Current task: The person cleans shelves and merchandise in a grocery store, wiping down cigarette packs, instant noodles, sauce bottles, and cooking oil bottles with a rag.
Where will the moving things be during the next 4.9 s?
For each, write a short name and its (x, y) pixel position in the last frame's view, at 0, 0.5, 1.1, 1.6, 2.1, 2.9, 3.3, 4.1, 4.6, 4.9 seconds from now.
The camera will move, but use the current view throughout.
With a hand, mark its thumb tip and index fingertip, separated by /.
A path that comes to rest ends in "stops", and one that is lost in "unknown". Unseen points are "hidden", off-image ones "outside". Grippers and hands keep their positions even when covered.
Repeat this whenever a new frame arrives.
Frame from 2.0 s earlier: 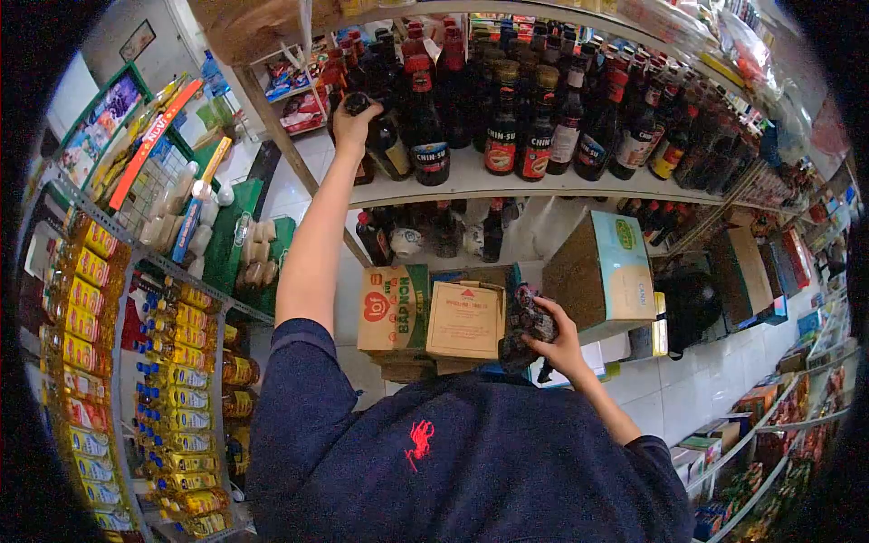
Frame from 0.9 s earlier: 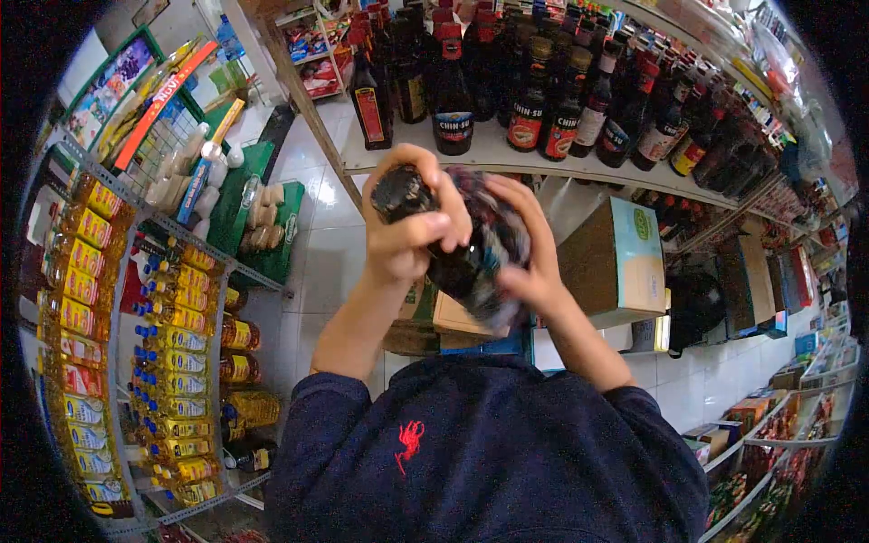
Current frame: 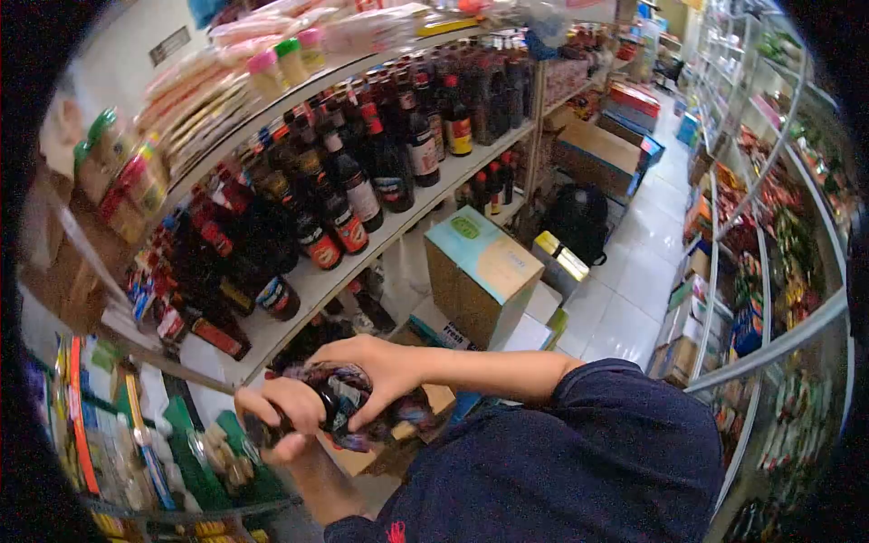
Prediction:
dark sauce bottle with yellow label: (319, 410) (374, 375) (327, 332) (380, 320) (482, 316) (474, 299) (498, 310) (327, 372) (336, 392) (377, 384)
dark patterned rag: (364, 403) (411, 344) (448, 348) (411, 309) (468, 320) (488, 319) (529, 332) (443, 365) (389, 350) (399, 408)
left hand: (299, 437)/(269, 413) (272, 348)/(263, 310) (231, 355)/(208, 327) (332, 329)/(292, 304) (445, 313)/(415, 276) (476, 269)/(465, 236) (474, 308)/(466, 262) (309, 376)/(287, 343) (347, 373)/(323, 348) (393, 372)/(367, 357)
right hand: (354, 421)/(310, 357) (377, 355)/(358, 375) (413, 311)/(382, 321) (396, 356)/(410, 286) (467, 340)/(478, 293) (463, 353)/(504, 281) (501, 333)/(476, 299) (415, 320)/(393, 344) (390, 376)/(374, 320) (367, 394)/(355, 373)

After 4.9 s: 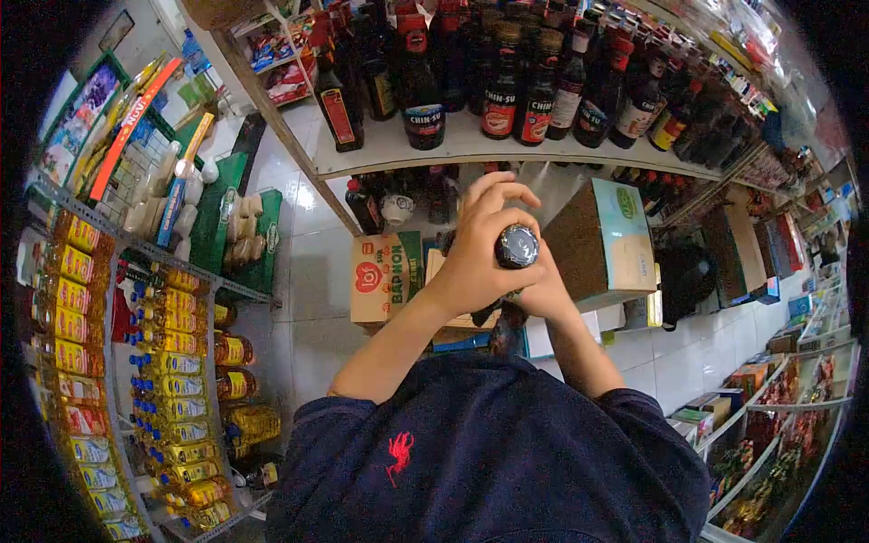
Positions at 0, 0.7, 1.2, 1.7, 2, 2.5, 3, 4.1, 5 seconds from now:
dark sauce bottle with yellow label: (508, 271) (443, 261) (436, 274) (347, 174) (347, 90) (369, 77) (359, 81) (361, 104) hidden
dark patterned rag: (505, 310) (454, 252) (454, 236) (562, 243) (559, 255) (564, 264) (558, 261) (442, 287) (227, 511)
left hand: (536, 274)/(527, 240) (467, 294)/(435, 229) (454, 328)/(444, 256) (380, 208)/(358, 172) (375, 120)/(342, 100) (390, 102)/(357, 88) (391, 96)/(361, 88) (458, 302)/(412, 274) (224, 513)/(214, 511)
right hand: (487, 273)/(490, 244) (447, 253)/(454, 213) (453, 227)/(468, 199) (605, 204)/(602, 199) (604, 228)/(602, 229) (603, 244)/(600, 245) (598, 232)/(596, 233) (463, 266)/(444, 252) (229, 517)/(198, 503)

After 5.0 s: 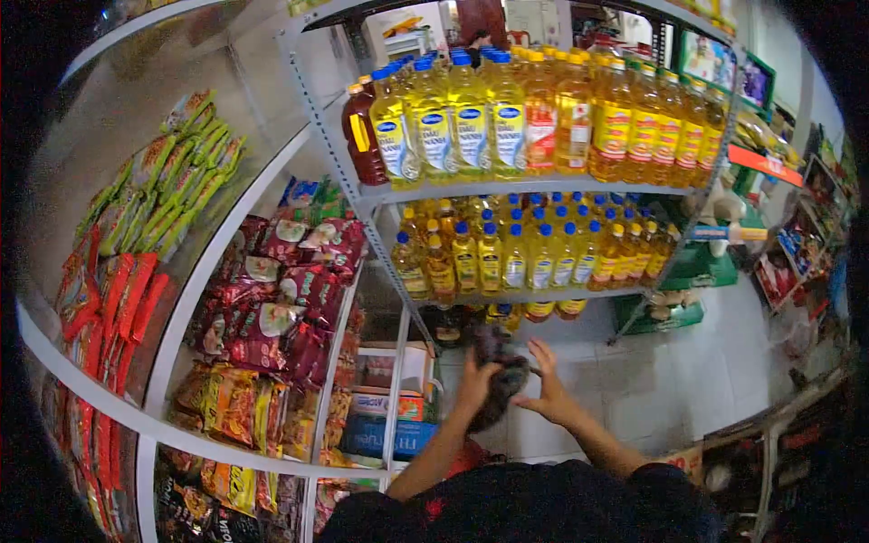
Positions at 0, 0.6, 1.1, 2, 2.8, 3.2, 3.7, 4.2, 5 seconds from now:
dark patterned rag: (497, 373) (647, 207) (662, 201) (491, 206) (415, 200) (460, 202) (486, 62) (505, 141) (506, 88)
left hand: (494, 368)/(487, 346) (528, 229)/(510, 214) (531, 206)/(516, 187) (498, 215)/(483, 207) (432, 202)/(415, 202) (473, 210)/(454, 203) (494, 87)/(491, 59) (511, 162)/(514, 135) (506, 122)/(515, 92)
right hand: (513, 397)/(525, 351) (649, 206)/(660, 198) (661, 194)/(674, 195) (503, 218)/(500, 198) (546, 194)/(544, 196) (543, 192)/(539, 192) (528, 47)/(520, 35) (515, 67)/(500, 50) (507, 59)/(501, 52)

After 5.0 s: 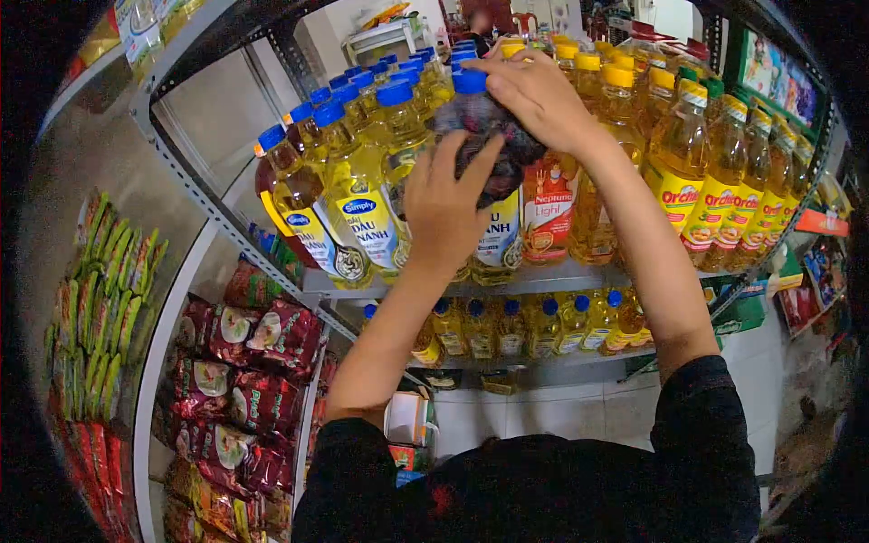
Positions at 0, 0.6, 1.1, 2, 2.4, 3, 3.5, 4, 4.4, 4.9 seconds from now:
dark patterned rag: (482, 147) (536, 119) (566, 264) (762, 380) (820, 309) (829, 226) (808, 216) (812, 208) (815, 217) (817, 224)
left hand: (484, 213)/(499, 159) (553, 170)/(571, 124) (562, 293)/(573, 264) (751, 359)/(761, 365) (774, 331)/(775, 310) (794, 264)/(795, 238) (787, 252)/(788, 234) (792, 248)/(788, 231) (810, 246)/(812, 237) unknown
right hand: (480, 90)/(471, 69) (546, 55)/(534, 51) (528, 83)/(525, 70) (748, 393)/(771, 361) (814, 313)/(828, 300) (824, 227)/(830, 219) (807, 230)/(811, 215) (812, 223)/(814, 216) (814, 231)/(818, 220) (815, 236)/(820, 222)

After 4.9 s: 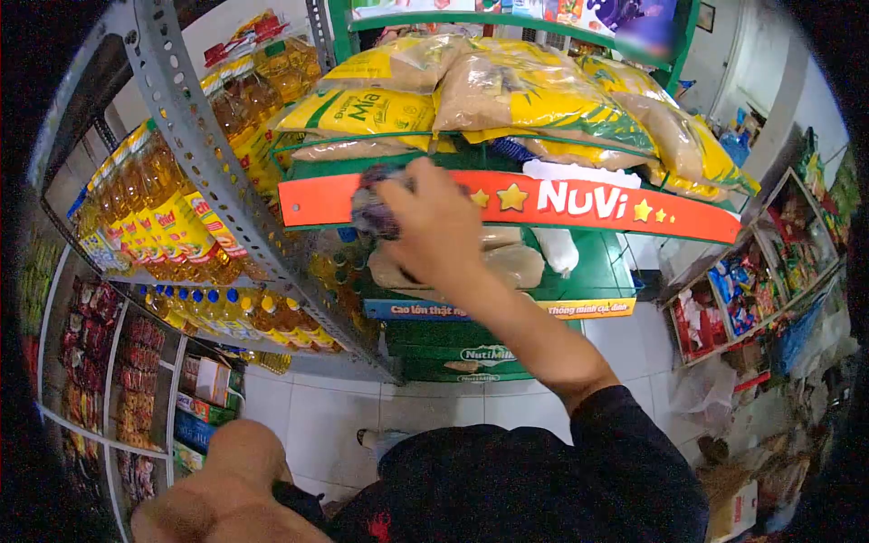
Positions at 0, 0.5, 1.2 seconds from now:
dark patterned rag: (380, 204) (385, 204) (266, 209)
left hand: outside (273, 253)/(260, 214) (332, 267)/(301, 234)
right hand: (386, 232)/(380, 198) (397, 231)/(387, 195) (284, 226)/(269, 199)

